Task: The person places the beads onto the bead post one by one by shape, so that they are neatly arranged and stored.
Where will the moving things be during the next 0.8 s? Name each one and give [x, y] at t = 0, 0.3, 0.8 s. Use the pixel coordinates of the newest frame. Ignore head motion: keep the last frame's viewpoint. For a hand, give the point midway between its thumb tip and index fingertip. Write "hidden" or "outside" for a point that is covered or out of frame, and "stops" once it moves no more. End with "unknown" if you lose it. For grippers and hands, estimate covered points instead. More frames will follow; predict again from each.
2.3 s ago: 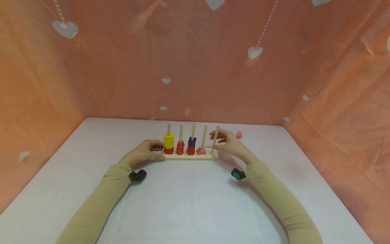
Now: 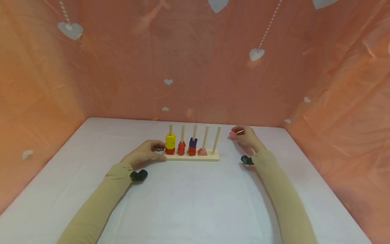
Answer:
pink triangular bead: [233, 135] [231, 118] [212, 120]
right hand: [230, 133] [228, 117] [212, 121]

